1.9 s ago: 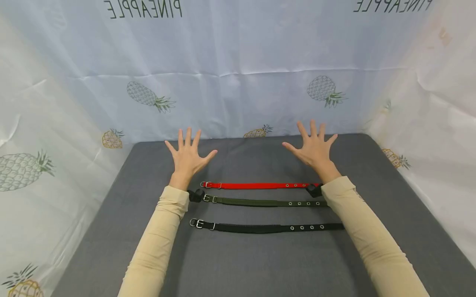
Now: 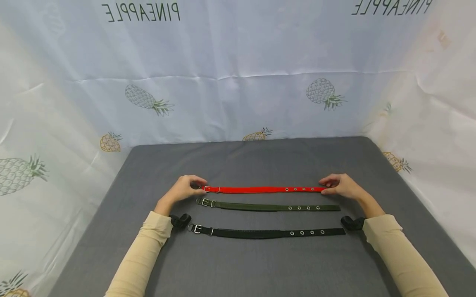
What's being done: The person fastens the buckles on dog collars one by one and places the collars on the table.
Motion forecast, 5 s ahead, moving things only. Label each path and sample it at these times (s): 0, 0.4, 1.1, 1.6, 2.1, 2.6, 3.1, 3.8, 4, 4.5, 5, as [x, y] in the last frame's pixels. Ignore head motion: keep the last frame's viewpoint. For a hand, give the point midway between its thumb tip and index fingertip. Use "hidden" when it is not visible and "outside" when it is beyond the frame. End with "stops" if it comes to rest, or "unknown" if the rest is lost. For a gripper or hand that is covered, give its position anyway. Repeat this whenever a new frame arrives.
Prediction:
red dog collar: [266, 190] [265, 190] [259, 183] [257, 179] [257, 173] [258, 164] [261, 180] [254, 189] [253, 190] [257, 195] [256, 201]
left hand: [205, 190] [205, 191] [198, 185] [193, 177] [190, 171] [192, 168] [204, 170] [218, 170] [224, 170] [236, 169] [239, 168]
right hand: [323, 190] [322, 192] [319, 185] [320, 175] [324, 167] [326, 160] [318, 160] [287, 168] [283, 168] [277, 169] [265, 172]

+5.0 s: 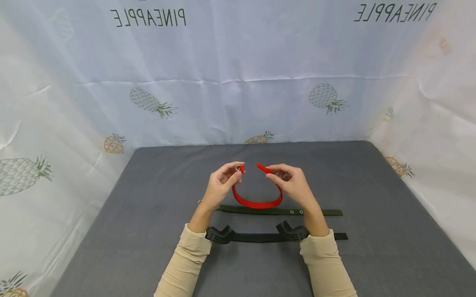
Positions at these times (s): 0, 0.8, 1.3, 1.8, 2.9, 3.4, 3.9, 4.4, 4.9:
left hand: [243, 170] [249, 178] stops
right hand: [268, 175] [261, 178] [261, 182] [259, 183] [255, 178] [257, 176] [257, 177] [255, 179] [253, 178]

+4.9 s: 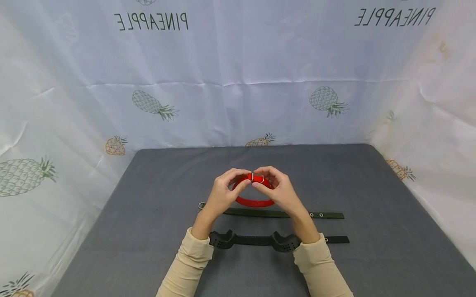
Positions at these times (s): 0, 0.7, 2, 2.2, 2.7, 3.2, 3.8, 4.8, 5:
left hand: [251, 181] [252, 184] [240, 175] [236, 171] [234, 169] [242, 173] [253, 184] [251, 187] [250, 187]

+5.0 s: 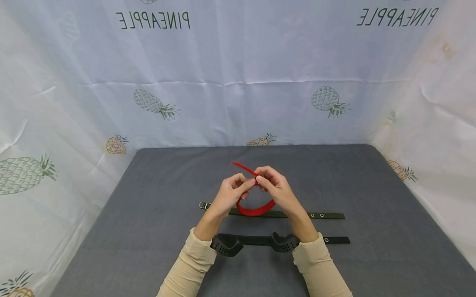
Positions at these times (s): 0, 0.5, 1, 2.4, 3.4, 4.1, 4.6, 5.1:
red dog collar: [255, 208] [254, 204] [254, 196] [253, 195] [249, 192] [248, 191] [251, 195] [251, 198]
right hand: [256, 178] [255, 179] [262, 174] [262, 178] [261, 183] stops

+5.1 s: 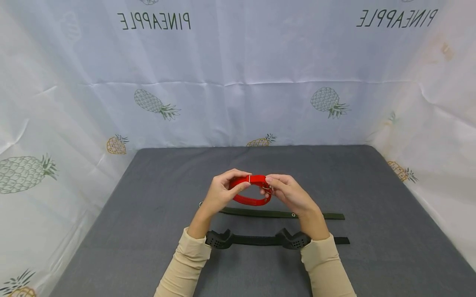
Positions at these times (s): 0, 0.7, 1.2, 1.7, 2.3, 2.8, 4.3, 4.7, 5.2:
red dog collar: [251, 198] [253, 195] [252, 195] [249, 193] [251, 192] [251, 192] [280, 168] [286, 168] [294, 167]
left hand: [250, 183] [252, 184] [252, 184] [244, 178] [244, 178] [245, 177] [226, 195] stops
right hand: [263, 184] [262, 186] [262, 186] [265, 184] [267, 186] [268, 186] [289, 178] [294, 178] [301, 177]

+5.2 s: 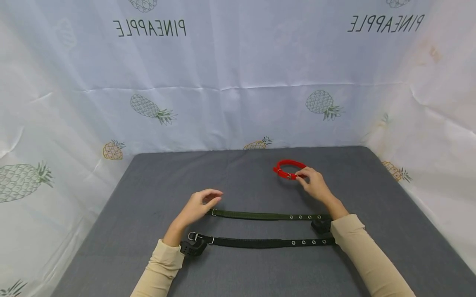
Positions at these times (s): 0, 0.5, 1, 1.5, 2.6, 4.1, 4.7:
left hand: [221, 200] [220, 201] [219, 201] [216, 202] [211, 200] [208, 215] [204, 211]
right hand: [297, 179] [298, 179] [296, 182] [295, 185] [304, 191] [329, 220] [326, 211]

